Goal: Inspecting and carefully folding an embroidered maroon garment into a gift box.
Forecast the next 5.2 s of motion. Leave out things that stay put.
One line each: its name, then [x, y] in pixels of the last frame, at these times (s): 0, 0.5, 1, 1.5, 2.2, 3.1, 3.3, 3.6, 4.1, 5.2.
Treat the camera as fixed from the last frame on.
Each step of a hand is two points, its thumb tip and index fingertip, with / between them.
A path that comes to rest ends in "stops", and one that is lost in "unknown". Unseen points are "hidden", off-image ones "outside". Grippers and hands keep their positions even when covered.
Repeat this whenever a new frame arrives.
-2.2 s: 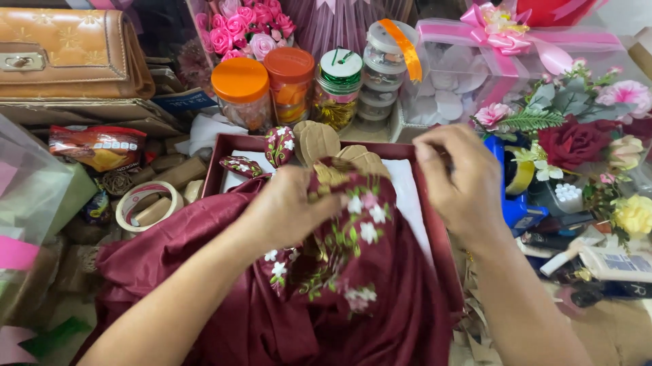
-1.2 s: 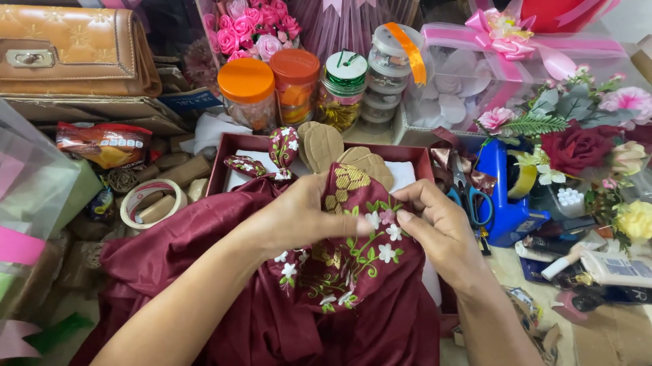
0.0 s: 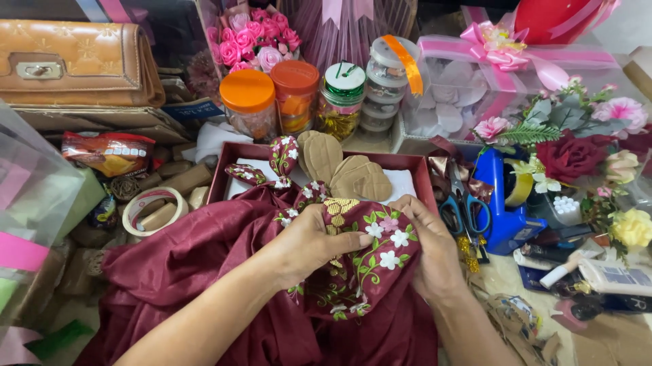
embroidered maroon garment: [273, 305] [275, 305] [273, 286] [258, 268] [262, 262] [265, 261] [264, 261] [260, 259] stops
left hand: [375, 239]/[383, 219] [377, 218]/[386, 202] [358, 194]/[343, 206] [389, 227]/[374, 200] [390, 240]/[382, 223] [378, 233]/[359, 239] [377, 233]/[371, 183] [371, 220]/[382, 206] [354, 204]/[355, 189] [371, 207]/[374, 191]
right hand: [402, 205]/[395, 222] [418, 219]/[411, 194] [400, 238]/[397, 235] [411, 229]/[412, 220] [412, 232]/[414, 223] [399, 252]/[386, 214] [393, 244]/[382, 211] [390, 236]/[393, 194] [360, 253]/[361, 224] [450, 207]/[440, 191]

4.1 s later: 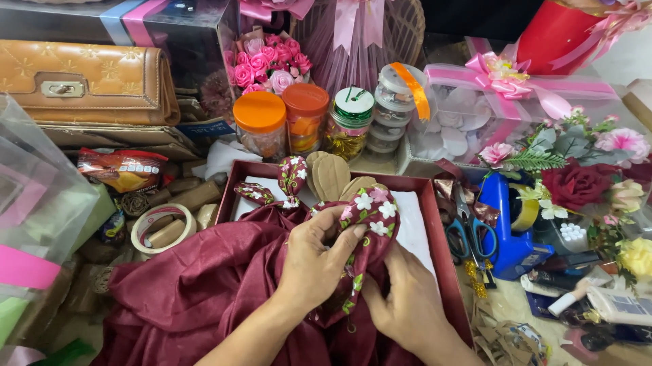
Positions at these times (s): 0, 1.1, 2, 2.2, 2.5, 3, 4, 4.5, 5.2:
left hand: [363, 228]/[364, 212] [380, 231]/[382, 216] [387, 261]/[385, 245] [387, 303]/[417, 227] [376, 269]/[433, 259] [396, 258]/[393, 278] [401, 262]/[407, 253] [395, 251]/[415, 236] [364, 224]/[376, 207]
right hand: [367, 277]/[368, 247] [458, 234]/[448, 218] [421, 274]/[407, 267] [402, 291]/[407, 295] [407, 295]/[408, 295] [417, 275]/[417, 284] [438, 244]/[431, 232] [431, 234]/[427, 236] [386, 262]/[369, 233]

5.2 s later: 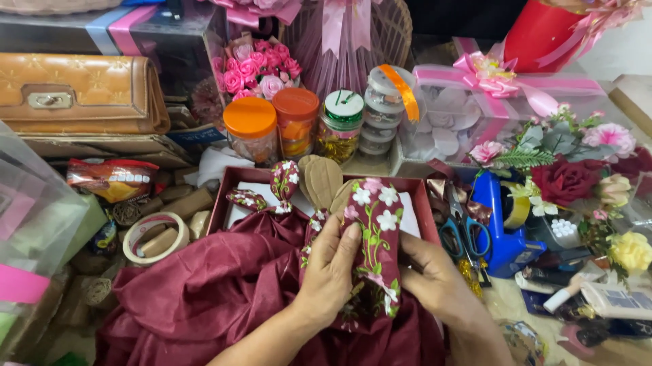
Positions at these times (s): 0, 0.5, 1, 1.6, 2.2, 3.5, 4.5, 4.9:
left hand: [355, 226]/[367, 209] [359, 228]/[380, 227] [365, 235]/[379, 234] [325, 212]/[332, 219] [352, 227]/[356, 224] [365, 238]/[382, 233] [376, 241]/[378, 250] [379, 243]/[388, 244]
right hand: [379, 263]/[362, 235] [393, 267]/[377, 248] [388, 251]/[377, 249] [373, 265]/[374, 266] [379, 255]/[366, 239] [408, 241]/[407, 210] [410, 237]/[417, 202] [410, 241]/[425, 209]

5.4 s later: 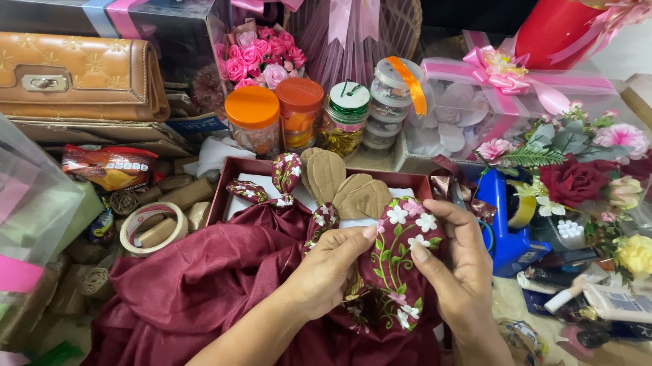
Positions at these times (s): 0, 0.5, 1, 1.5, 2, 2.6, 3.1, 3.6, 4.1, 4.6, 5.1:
embroidered maroon garment: [263, 279] [263, 279] [259, 277] [254, 276] [249, 273] [250, 274] [254, 274] [258, 275] [257, 276] [260, 275] [262, 274]
left hand: [378, 229]/[402, 239] [383, 242]/[388, 237] [389, 268]/[378, 253] [376, 257]/[359, 256] [384, 276]/[373, 272] [371, 251]/[364, 246] [368, 238]/[364, 236] [379, 245]/[359, 228] [361, 238]/[354, 200] [377, 252]/[372, 209] [393, 266]/[399, 259]
right hand: [415, 246]/[429, 206] [420, 248]/[438, 213] [423, 241]/[410, 206] [432, 234]/[412, 223] [419, 235]/[416, 229] [441, 256]/[418, 240] [414, 254]/[424, 270] [416, 248]/[407, 251] [398, 262]/[414, 270] [418, 244]/[423, 264] [435, 239]/[431, 243]

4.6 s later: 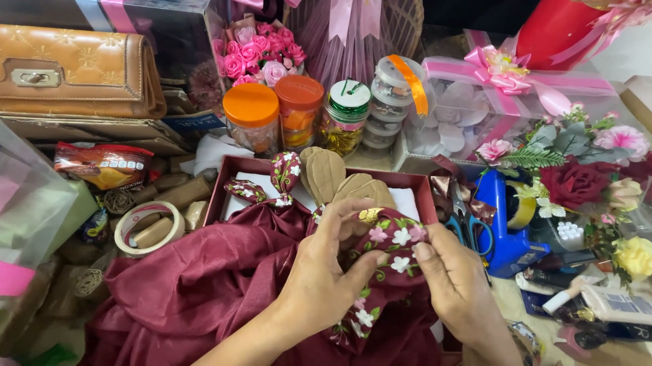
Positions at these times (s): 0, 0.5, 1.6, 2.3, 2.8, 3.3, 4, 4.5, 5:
left hand: [381, 254]/[377, 210] [396, 268]/[402, 260] [389, 256]/[402, 257] [376, 238]/[391, 233] [369, 257]/[382, 250] [380, 257]/[390, 254] [367, 276]/[369, 266] [346, 250]/[348, 249] [378, 249]/[399, 213]
right hand: [421, 245]/[426, 266] [438, 240]/[434, 244] [408, 251]/[404, 244] [413, 246]/[415, 223] [405, 258]/[406, 239] [414, 265]/[412, 243] [406, 258]/[409, 246] [418, 247]/[418, 223] [413, 255]/[409, 221]

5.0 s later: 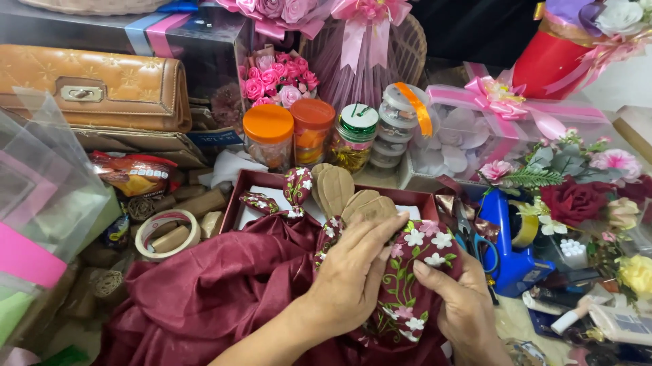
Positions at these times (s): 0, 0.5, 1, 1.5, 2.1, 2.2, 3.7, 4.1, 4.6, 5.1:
left hand: [385, 250]/[405, 217] [387, 265]/[417, 232] [376, 234]/[384, 245] [378, 239]/[391, 245] [370, 231]/[394, 236] [373, 232]/[388, 253] [418, 283]/[421, 299] [383, 248]/[409, 234] [382, 255]/[401, 244] [379, 243]/[394, 221]
right hand: [417, 263]/[413, 232] [418, 262]/[417, 234] [421, 262]/[403, 233] [405, 254]/[405, 238] [397, 272]/[395, 254] [398, 271]/[393, 251] [448, 260]/[411, 254] [441, 262]/[417, 248] [406, 275]/[393, 254] [394, 274]/[391, 267]

